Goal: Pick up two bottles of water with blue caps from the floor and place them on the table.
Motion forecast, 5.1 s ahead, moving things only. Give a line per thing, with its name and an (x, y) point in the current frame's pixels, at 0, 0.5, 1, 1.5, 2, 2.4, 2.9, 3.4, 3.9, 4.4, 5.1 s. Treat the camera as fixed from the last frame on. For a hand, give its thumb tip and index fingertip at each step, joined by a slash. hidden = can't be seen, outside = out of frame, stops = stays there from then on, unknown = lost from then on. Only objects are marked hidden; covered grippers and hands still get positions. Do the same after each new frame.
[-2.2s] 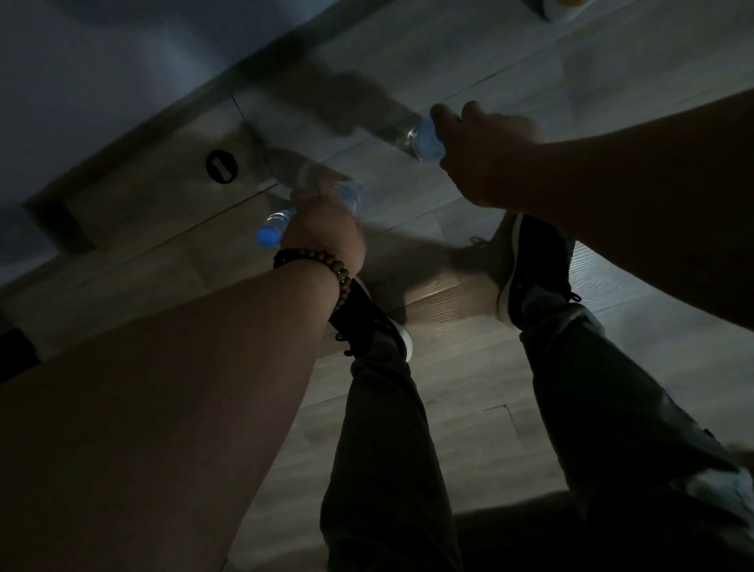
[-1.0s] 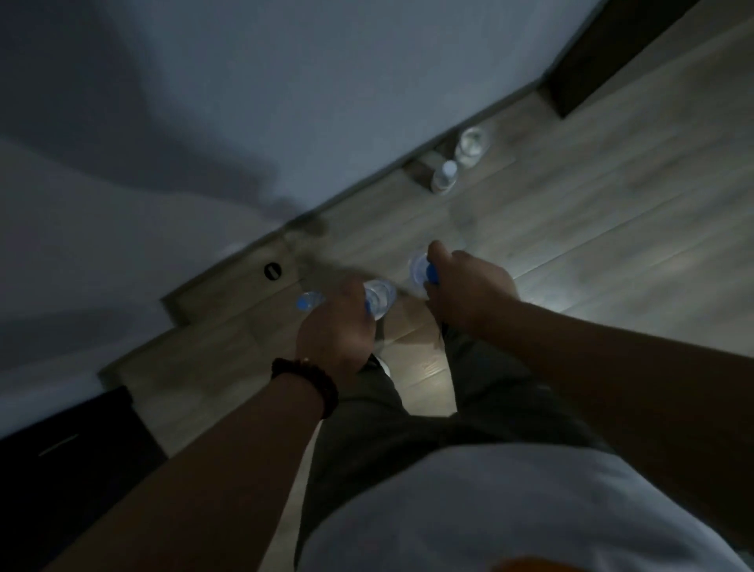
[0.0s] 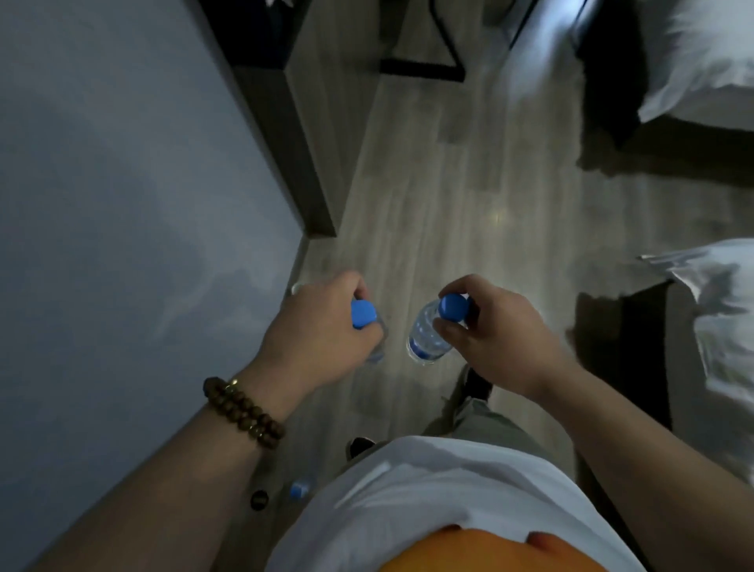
blue-capped water bottle: (372, 335) (567, 200) (663, 20) outside outside outside outside outside outside outside outside
blue-capped water bottle: (432, 330) (641, 198) (739, 38) outside outside outside outside outside outside outside outside
left hand: (376, 324)/(363, 309) (566, 190)/(560, 175) outside outside outside outside outside outside outside outside outside
right hand: (438, 319)/(441, 298) (638, 186)/(642, 173) (744, 3)/outside outside outside outside outside outside outside outside outside

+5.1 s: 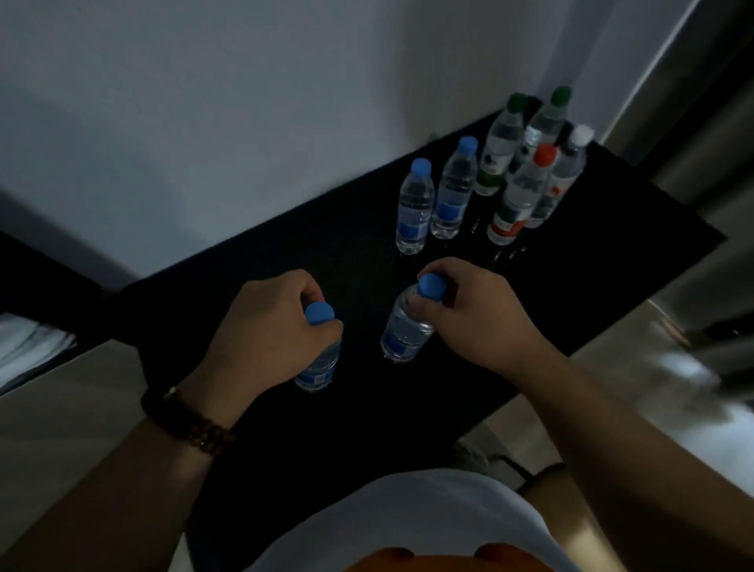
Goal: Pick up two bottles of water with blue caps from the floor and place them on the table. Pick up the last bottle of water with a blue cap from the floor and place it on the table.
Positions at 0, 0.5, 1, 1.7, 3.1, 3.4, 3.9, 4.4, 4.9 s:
blue-capped water bottle: (319, 357) (420, 234) (452, 227) (458, 232) hidden hidden hidden hidden hidden
blue-capped water bottle: (409, 322) (471, 219) (495, 212) (502, 211) hidden hidden hidden hidden hidden
left hand: (342, 327)/(322, 310) (419, 224)/(401, 213) (449, 212)/(432, 204) (453, 218)/(437, 208) outside outside outside unknown
right hand: (410, 296)/(418, 279) (464, 215)/(465, 202) (488, 205)/(489, 192) (498, 202)/(495, 186) outside outside outside unknown

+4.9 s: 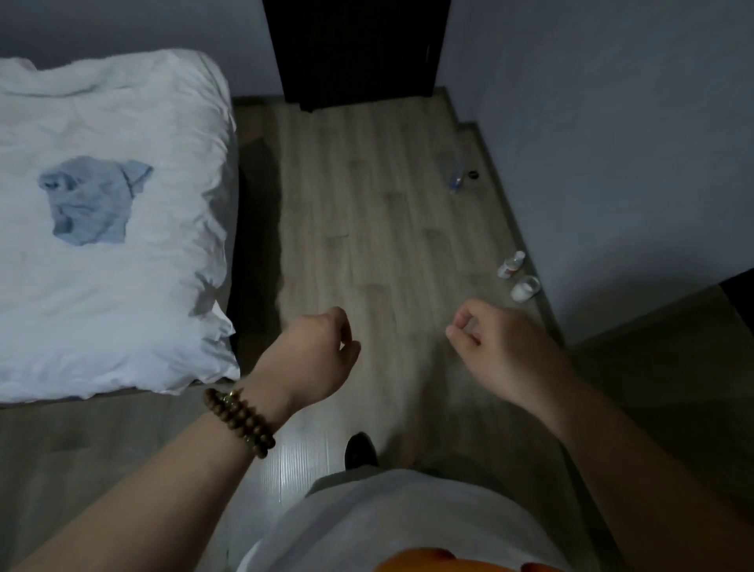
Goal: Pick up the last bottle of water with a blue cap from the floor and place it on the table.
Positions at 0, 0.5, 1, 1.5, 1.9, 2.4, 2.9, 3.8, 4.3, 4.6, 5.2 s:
blue-capped water bottle: (456, 182) (456, 182) (456, 182) (456, 182) (456, 182) (456, 182) (456, 182) (453, 182) (461, 156) (475, 98) outside
left hand: (357, 337)/(345, 338) (403, 182)/(396, 182) (422, 77)/(417, 78) (408, 27)/(403, 26) (435, 9)/(429, 10) (462, 14)/(457, 14) (446, 105)/(440, 109) (418, 163)/(411, 166) (431, 135)/(424, 139) (446, 84)/(441, 89) (485, 7)/(495, 10)
right hand: (449, 328)/(465, 334) (467, 171)/(475, 178) (474, 74)/(482, 79) (462, 20)/(464, 27) (480, 6)/(480, 13) (492, 30)/(495, 34) (467, 127)/(476, 134) (455, 170)/(466, 169) (465, 140)/(471, 142) (479, 78)/(487, 79) outside

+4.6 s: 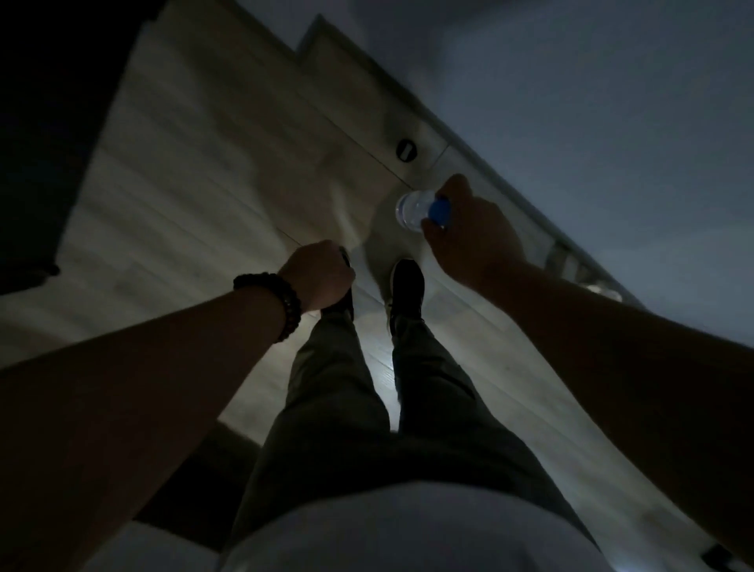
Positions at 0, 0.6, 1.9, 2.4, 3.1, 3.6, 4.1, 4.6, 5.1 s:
blue-capped water bottle: (421, 211) (741, 181) outside outside outside outside outside outside outside
left hand: (347, 265)/(338, 269) (434, 274)/(436, 156) outside outside outside outside outside outside outside

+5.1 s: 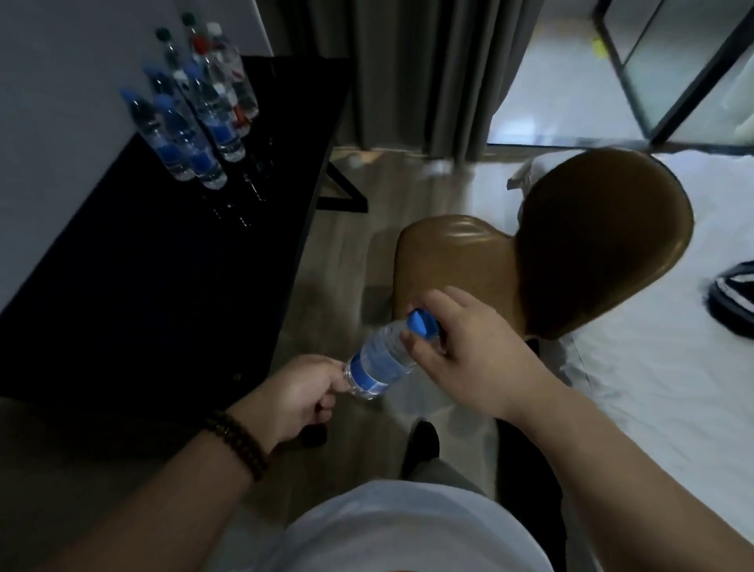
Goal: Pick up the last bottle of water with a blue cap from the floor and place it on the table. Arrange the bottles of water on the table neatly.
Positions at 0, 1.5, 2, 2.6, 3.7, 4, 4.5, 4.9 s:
blue-capped water bottle: (386, 356) (224, 175) (258, 129) (261, 94) (250, 67) (257, 74) (268, 85) (268, 85)
left hand: (342, 390)/(360, 379) (209, 179)/(214, 182) (248, 119)/(254, 128) (255, 93)/(252, 77) (244, 89)/(245, 84) (212, 70)/(215, 61) (140, 52)/(147, 48) (160, 88)/(162, 87)
right hand: (405, 336)/(404, 312) (186, 124)/(180, 120) (236, 86)/(230, 86) (248, 61)/(240, 59) (233, 47)/(229, 34) (205, 38)/(198, 26) (145, 29)/(132, 18) (180, 62)/(169, 52)

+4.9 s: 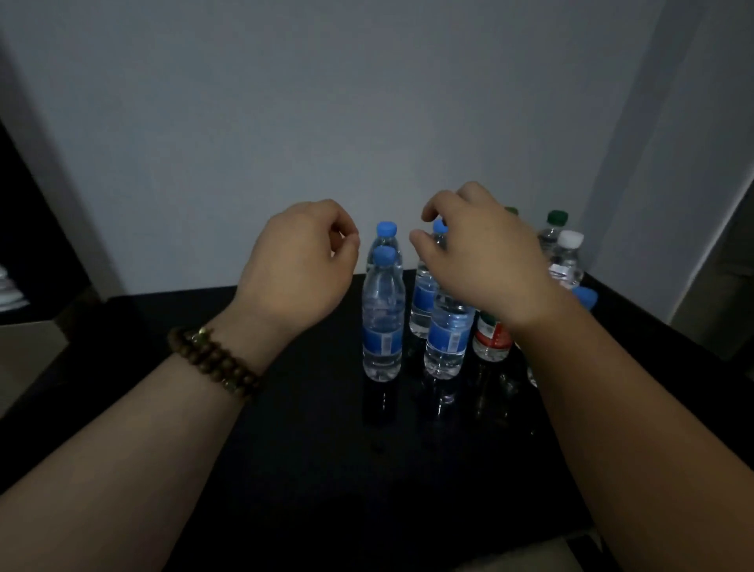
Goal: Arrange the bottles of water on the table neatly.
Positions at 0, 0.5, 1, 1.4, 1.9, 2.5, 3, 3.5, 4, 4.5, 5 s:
blue-capped water bottle: (383, 318) (383, 318) (385, 321) (382, 326) (285, 342) (220, 281) (208, 253) (215, 256) (219, 253) (219, 253) (209, 252)
blue-capped water bottle: (449, 329) (449, 329) (449, 320) (447, 325) (377, 333) (280, 271) (252, 247) (248, 252) (250, 250) (248, 249) (239, 238)
left hand: (348, 234)/(353, 235) (379, 270)/(371, 265) (397, 256)/(387, 234) (386, 267)/(380, 247) (286, 265)/(279, 241) (214, 223)/(210, 206) (199, 205)/(196, 190) (205, 208)/(202, 194) (204, 203)/(202, 192) (208, 204)/(203, 191) (202, 208)/(216, 186)
right hand: (417, 227)/(428, 211) (464, 272)/(470, 253) (457, 260)/(457, 243) (448, 270)/(449, 251) (361, 254)/(371, 243) (262, 209)/(274, 204) (242, 197)/(246, 191) (240, 211)/(242, 199) (246, 214)/(242, 196) (237, 209)/(242, 195) (270, 209)/(269, 179)

